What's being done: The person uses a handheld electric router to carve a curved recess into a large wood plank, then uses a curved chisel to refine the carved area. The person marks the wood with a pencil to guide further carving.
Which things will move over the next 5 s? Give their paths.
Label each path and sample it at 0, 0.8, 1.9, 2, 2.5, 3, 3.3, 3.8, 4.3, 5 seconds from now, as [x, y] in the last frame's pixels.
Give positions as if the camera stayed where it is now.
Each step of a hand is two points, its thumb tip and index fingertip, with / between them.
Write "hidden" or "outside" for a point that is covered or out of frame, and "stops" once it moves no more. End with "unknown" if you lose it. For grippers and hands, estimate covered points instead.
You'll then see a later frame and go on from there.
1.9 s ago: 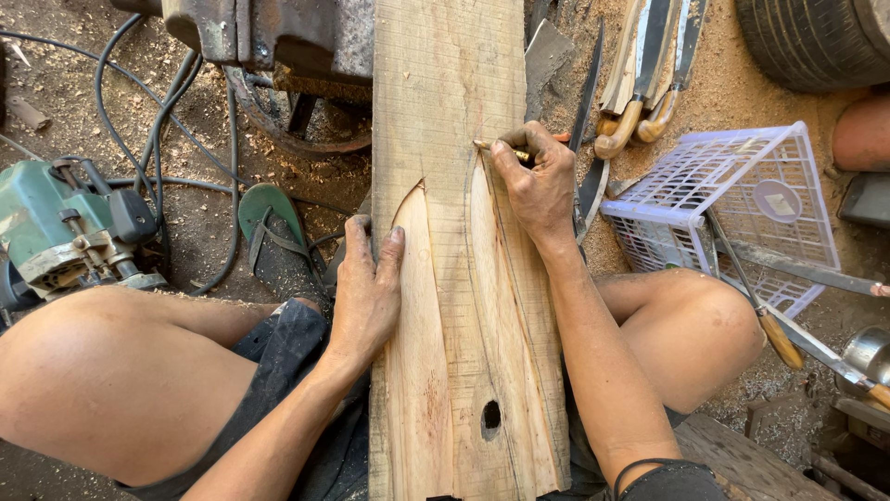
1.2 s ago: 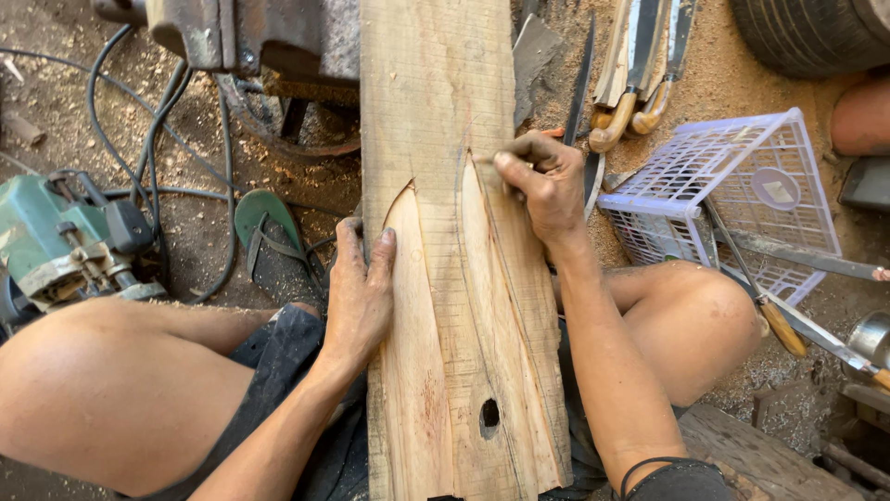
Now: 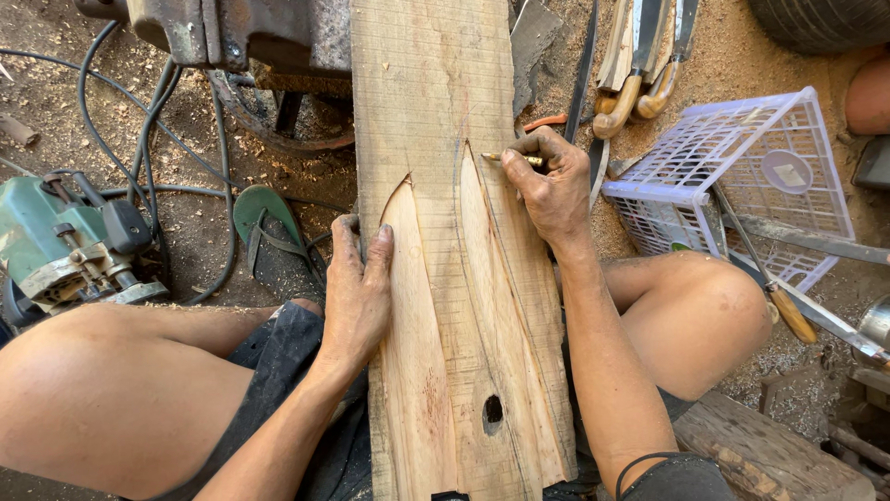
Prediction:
short yellow pencil: [512, 159] [522, 155] [524, 109] [523, 110] [523, 109] [526, 140] [530, 133] [527, 153] [530, 129] [538, 111]
right hand: [510, 155]/[510, 163] [515, 152]/[516, 161] [518, 102]/[519, 113] [517, 102]/[518, 113] [517, 103]/[518, 111] [521, 132]/[526, 143] [525, 125]/[525, 140] [522, 144]/[526, 157] [529, 122]/[528, 138] [542, 109]/[539, 117]

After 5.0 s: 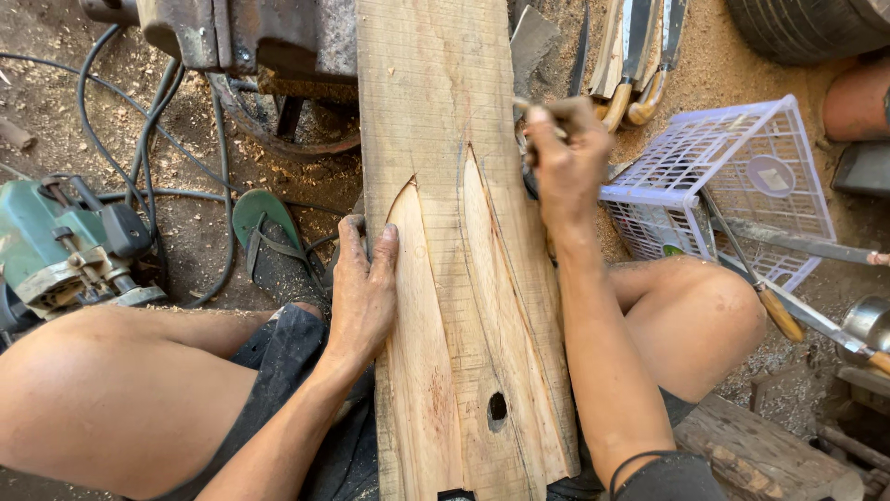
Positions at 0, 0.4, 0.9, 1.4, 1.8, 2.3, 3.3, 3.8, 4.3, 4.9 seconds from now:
short yellow pencil: [537, 117] [556, 212] [445, 171] [435, 175] [434, 178] [433, 181] [434, 177] [428, 187] [433, 180] [423, 203]
left hand: [389, 226]/[376, 219] [377, 216]/[374, 210] [367, 207]/[369, 192] [372, 213]/[389, 199] [371, 213]/[387, 201] [368, 215]/[398, 218] [377, 209]/[391, 212] [379, 209]/[394, 216] [378, 208]/[391, 206] [379, 206]/[394, 214]
right hand: [541, 114]/[537, 122] [550, 211]/[548, 203] [435, 166]/[436, 156] [423, 174]/[434, 163] [420, 175]/[432, 167] [418, 176]/[429, 175] [421, 174]/[431, 173] [416, 177]/[427, 182] [415, 179]/[425, 186] [402, 204]/[415, 201]

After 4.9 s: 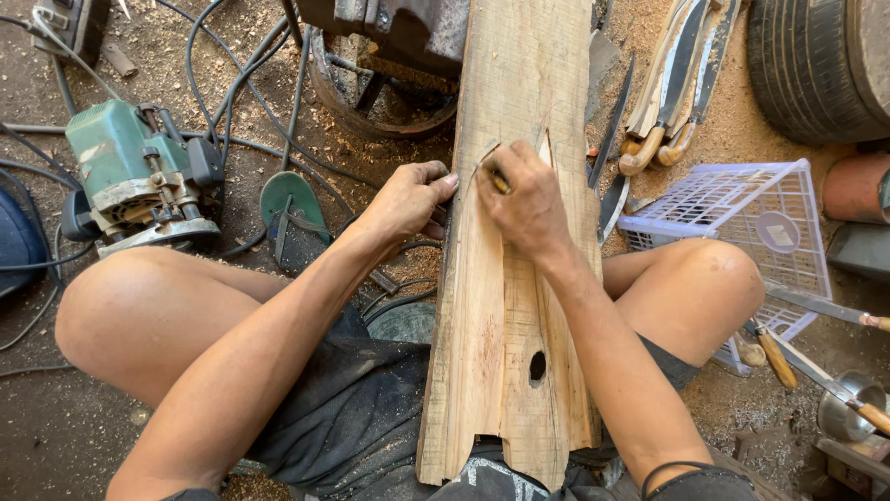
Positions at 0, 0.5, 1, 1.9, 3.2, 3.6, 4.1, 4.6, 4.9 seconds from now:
carved wood plank: [520, 210] [522, 209] [522, 206] [522, 204] [523, 202] [526, 199] [527, 201] [527, 202] [522, 192]
short yellow pencil: [496, 180] [487, 205] [472, 259] [467, 311] [537, 392] [483, 421] [476, 427] outside [496, 456]
left hand: [457, 176]/[465, 188] [456, 174]/[464, 185] [458, 172]/[466, 189] [460, 165]/[465, 171] [462, 150]/[462, 147] [460, 151]/[465, 158] [462, 149]/[474, 161] [460, 148]/[474, 154] [457, 153]/[461, 157]
right hand: [477, 178]/[489, 177] [468, 200]/[479, 198] [465, 262]/[470, 252] [460, 317]/[466, 307] [506, 392]/[505, 383] [466, 422]/[468, 410] [464, 429]/[467, 422] outside [472, 460]/[464, 448]

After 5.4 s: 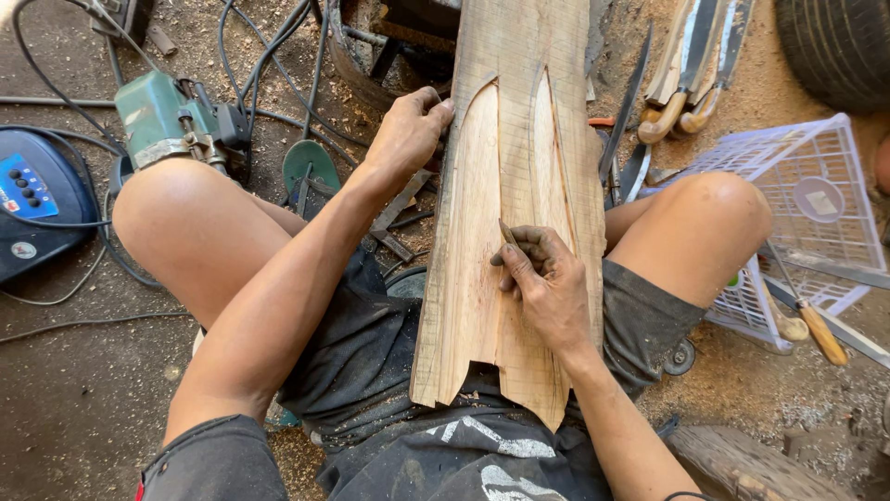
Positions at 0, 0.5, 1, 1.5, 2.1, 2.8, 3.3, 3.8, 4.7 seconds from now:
short yellow pencil: [510, 239] [478, 194] [482, 85] hidden hidden hidden hidden hidden [484, 88]
left hand: [449, 102]/[451, 111] [484, 196]/[478, 171] [459, 93]/[479, 84] [463, 103]/[490, 89] [474, 102]/[492, 97] [468, 97]/[488, 95] [473, 116]/[488, 119] [481, 104]/[489, 108] [469, 105]/[492, 104]
right hand: [505, 250]/[506, 233] [476, 214]/[487, 207] [539, 195]/[567, 174] [546, 190]/[575, 170] stops

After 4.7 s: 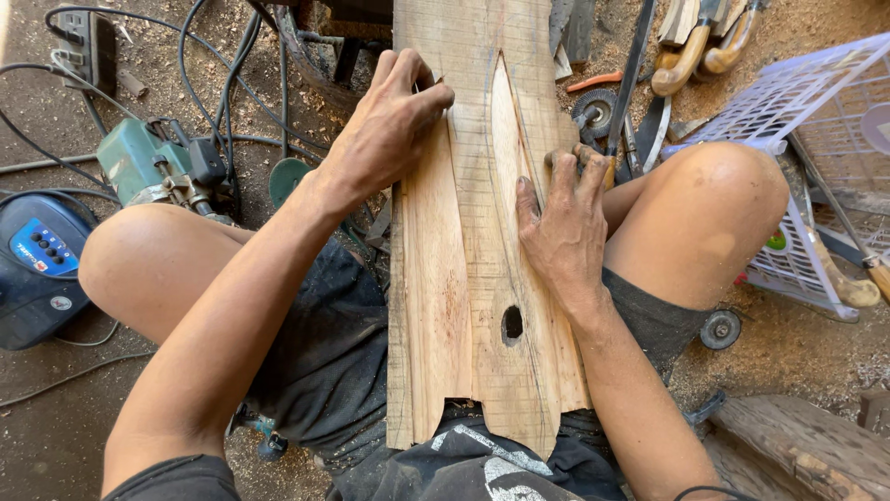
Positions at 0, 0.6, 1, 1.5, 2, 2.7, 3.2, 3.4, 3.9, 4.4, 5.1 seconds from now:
short yellow pencil: [437, 82] hidden hidden hidden hidden hidden hidden hidden hidden hidden [427, 215]
left hand: [424, 105]/[449, 98] [442, 117]/[460, 110] [447, 159]/[467, 147] [454, 223]/[470, 210] [444, 181]/[465, 172] [458, 265]/[476, 250] [463, 320]/[481, 303] [464, 333]/[481, 312] [457, 365]/[479, 342] [463, 430]/[481, 418] [431, 231]/[430, 220]
right hand: [522, 186]/[552, 158] [522, 183]/[553, 157] [523, 182]/[553, 156] [523, 179]/[552, 153] [523, 178]/[553, 152] [523, 174]/[552, 150] [524, 169]/[553, 145] [524, 166]/[554, 142] [525, 165]/[553, 141] [525, 164]/[553, 142] [452, 269]/[465, 221]

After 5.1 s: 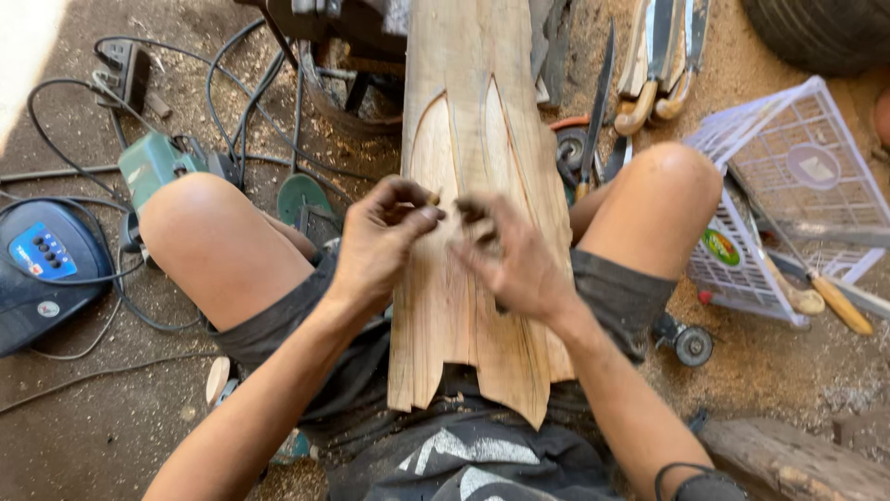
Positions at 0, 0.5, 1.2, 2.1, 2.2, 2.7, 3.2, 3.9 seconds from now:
carved wood plank: [474, 160] [474, 160] [501, 183] stops
short yellow pencil: [432, 199] [490, 217] [562, 166] [511, 139] [510, 140] [510, 151] [510, 151] [526, 112]
left hand: [436, 213]/[434, 204] [467, 202]/[472, 193] [452, 180]/[425, 195] [451, 92]/[427, 102] [451, 86]/[429, 100] [449, 89]/[426, 98] stops
right hand: [454, 243]/[464, 207] [512, 208]/[508, 204] [543, 170]/[549, 164] [502, 136]/[504, 139] [501, 136]/[503, 139] [498, 145]/[501, 150] [499, 147]/[501, 153] [521, 109]/[521, 115]

